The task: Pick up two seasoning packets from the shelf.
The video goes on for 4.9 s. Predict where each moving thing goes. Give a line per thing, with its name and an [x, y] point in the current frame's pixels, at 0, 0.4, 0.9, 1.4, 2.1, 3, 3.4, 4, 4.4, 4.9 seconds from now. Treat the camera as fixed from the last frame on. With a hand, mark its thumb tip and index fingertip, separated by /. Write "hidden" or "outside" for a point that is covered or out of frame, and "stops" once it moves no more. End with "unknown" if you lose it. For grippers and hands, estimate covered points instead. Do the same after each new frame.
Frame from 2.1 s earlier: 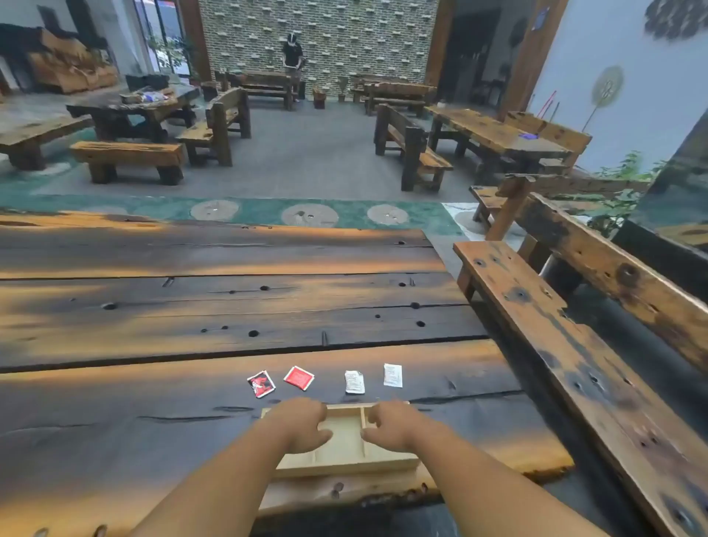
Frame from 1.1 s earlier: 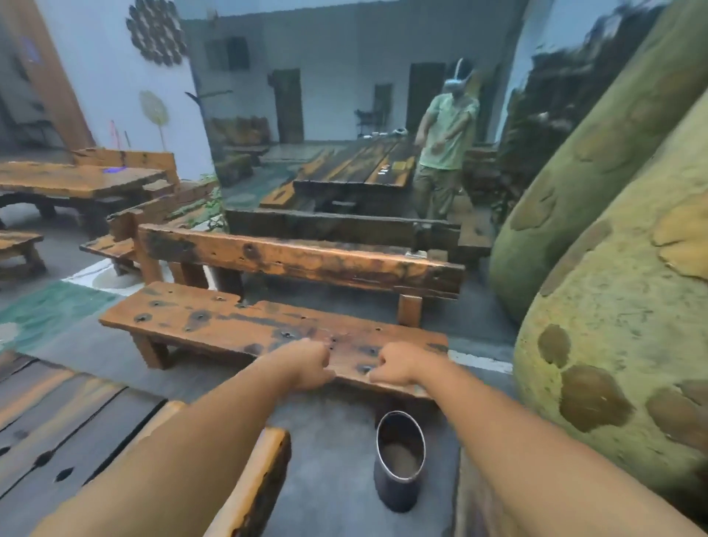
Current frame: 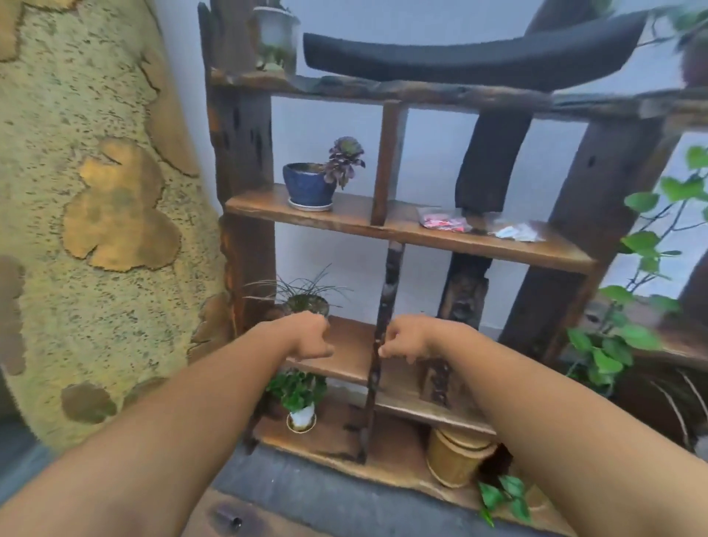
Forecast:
clear zip bag of red seasoning sachets: [444, 220] [444, 220] [444, 220] [444, 220] [434, 232] [443, 217] [453, 199] [479, 177] [476, 178] [472, 177]
clear zip bag of white and brown sachets: [514, 229] [514, 229] [514, 229] [514, 229] [514, 243] [517, 226] [527, 211] [549, 184] [555, 186] [556, 180]
left hand: [333, 350]/[319, 346] [435, 301]/[418, 301] [472, 237]/[462, 238] [465, 216]/[456, 212] [462, 199]/[447, 206] [472, 182]/[453, 193] [477, 167]/[464, 168] [511, 121]/[488, 129] [514, 119]/[490, 126] [515, 111]/[486, 126]
right hand: [379, 350]/[393, 352] [472, 309]/[479, 311] [507, 241]/[510, 245] [500, 220]/[504, 214] [493, 211]/[501, 213] [511, 185]/[513, 194] [520, 164]/[526, 174] [545, 124]/[561, 138] [541, 123]/[562, 137] [542, 111]/[568, 125]

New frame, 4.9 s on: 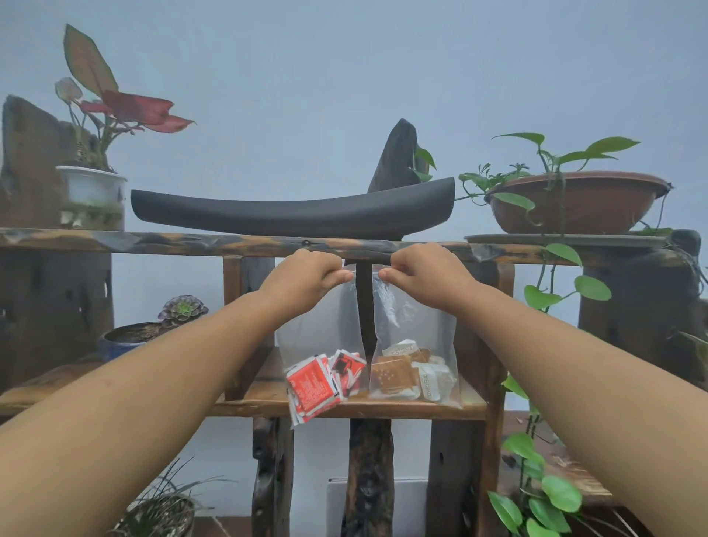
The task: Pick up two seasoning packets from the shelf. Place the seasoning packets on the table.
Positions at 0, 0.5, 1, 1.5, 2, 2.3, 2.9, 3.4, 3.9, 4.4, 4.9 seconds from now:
clear zip bag of red seasoning sachets: [321, 345] [287, 365] [50, 479] hidden hidden hidden hidden hidden hidden hidden hidden
clear zip bag of white and brown sachets: [413, 341] [388, 357] [248, 394] outside hidden hidden hidden hidden hidden hidden hidden
left hand: [352, 269]/[327, 286] [330, 295]/[285, 303] [148, 346]/[57, 365] unknown
right hand: [378, 269]/[407, 283] [346, 283]/[380, 300] [188, 317]/[231, 338] outside unknown

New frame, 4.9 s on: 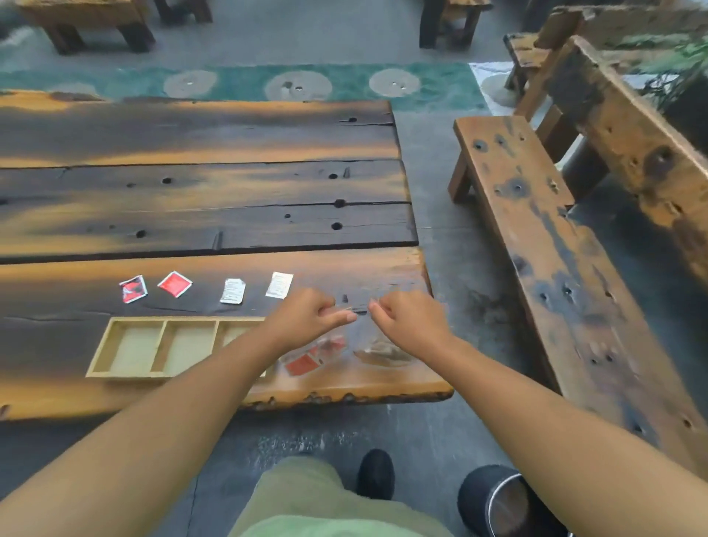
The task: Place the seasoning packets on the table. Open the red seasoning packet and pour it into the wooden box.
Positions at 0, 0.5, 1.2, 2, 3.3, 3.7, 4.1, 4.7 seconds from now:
clear zip bag of red seasoning sachets: [314, 349] [319, 344] [320, 325] [320, 330] [314, 314] [315, 317] [316, 325] [290, 312]
clear zip bag of white and brown sachets: [385, 343] [386, 342] [386, 326] [387, 330] [386, 319] stops
left hand: [355, 313]/[318, 320] [354, 313]/[318, 314] [349, 280]/[325, 282] [348, 285]/[328, 284] [331, 337]/[304, 323] [321, 342]/[299, 333] [316, 350]/[315, 342] [288, 339]/[282, 323]
right hand: [371, 299]/[397, 323] [370, 294]/[392, 310] [362, 280]/[381, 285] [358, 283]/[376, 287] [330, 336]/[351, 313] [326, 340]/[349, 330] [334, 346]/[342, 346] [303, 335]/[308, 328]

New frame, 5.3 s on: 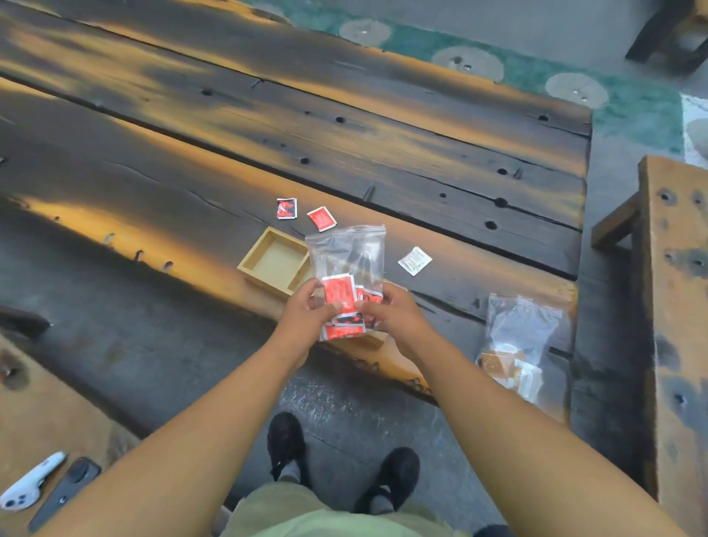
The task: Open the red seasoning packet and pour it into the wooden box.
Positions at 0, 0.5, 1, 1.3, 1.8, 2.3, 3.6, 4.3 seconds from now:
clear zip bag of red seasoning sachets: [348, 281] [270, 256] [267, 243] [286, 238] [289, 233] [259, 212] [246, 204] [252, 214]
left hand: [344, 303]/[338, 287] [260, 275]/[261, 255] [253, 261]/[259, 244] [267, 257]/[275, 238] [270, 256]/[280, 241] [244, 239]/[258, 227] [255, 193]/[254, 193] [254, 218]/[273, 205]
right hand: [358, 302]/[358, 290] [277, 272]/[287, 267] [287, 225]/[286, 226] [304, 213]/[303, 219] [317, 203]/[307, 202] [293, 184]/[278, 182] [278, 178]/[287, 181] [257, 209]/[262, 227]

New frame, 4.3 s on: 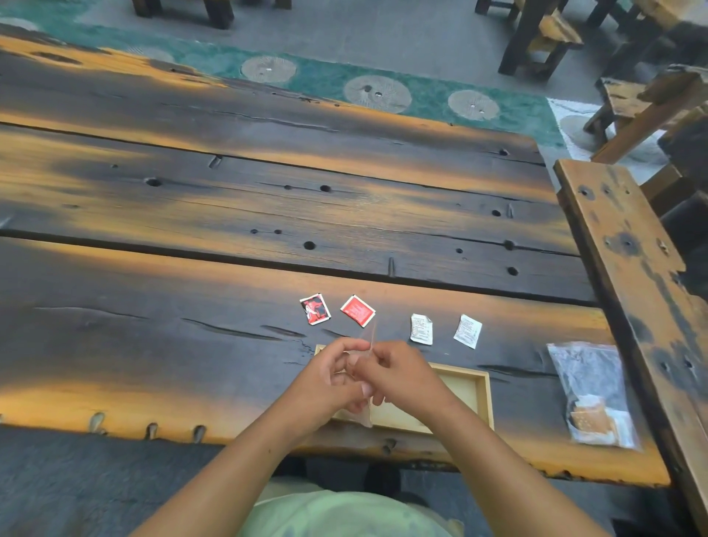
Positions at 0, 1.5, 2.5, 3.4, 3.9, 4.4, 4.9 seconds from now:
clear zip bag of red seasoning sachets: [364, 376] [360, 390] [354, 392] [360, 387] [362, 367] [356, 365] [375, 328]
left hand: [378, 386]/[373, 350] [377, 365]/[358, 381] [358, 395]/[357, 388] [367, 344]/[374, 377] [347, 334]/[330, 363] [333, 332]/[311, 355] [363, 368]/[362, 296]
right hand: [356, 362]/[364, 379] [357, 390]/[353, 395] [359, 388]/[356, 402] [371, 371]/[358, 386] [406, 356]/[402, 370] [413, 348]/[412, 368] [413, 314]/[409, 328]

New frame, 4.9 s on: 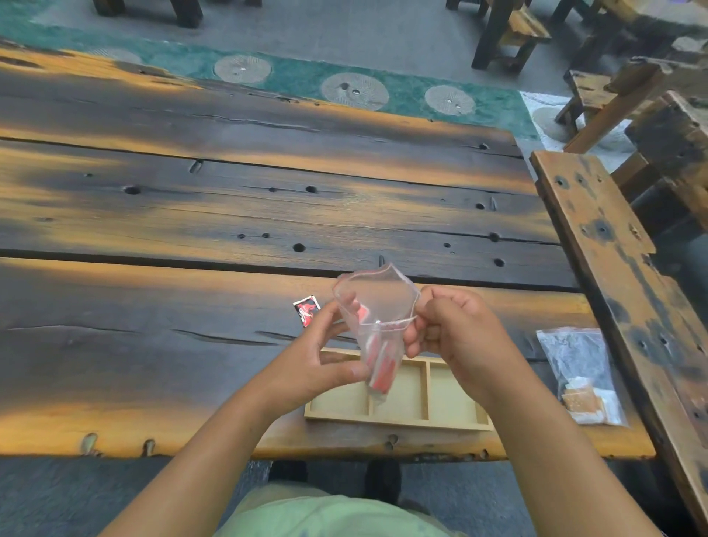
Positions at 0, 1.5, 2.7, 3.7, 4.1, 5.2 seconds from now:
clear zip bag of red seasoning sachets: [378, 329] [351, 398] [343, 410] [343, 396] [361, 373] [523, 371]
left hand: [369, 369]/[361, 297] [331, 330]/[374, 351] [320, 372]/[360, 391] [317, 361]/[354, 366] [343, 315]/[369, 329] [497, 319]/[498, 323]
right hand: [414, 313]/[412, 326] [349, 427]/[342, 435] [361, 417]/[335, 457] [369, 399]/[338, 451] [383, 398]/[373, 419] [547, 428]/[552, 442]

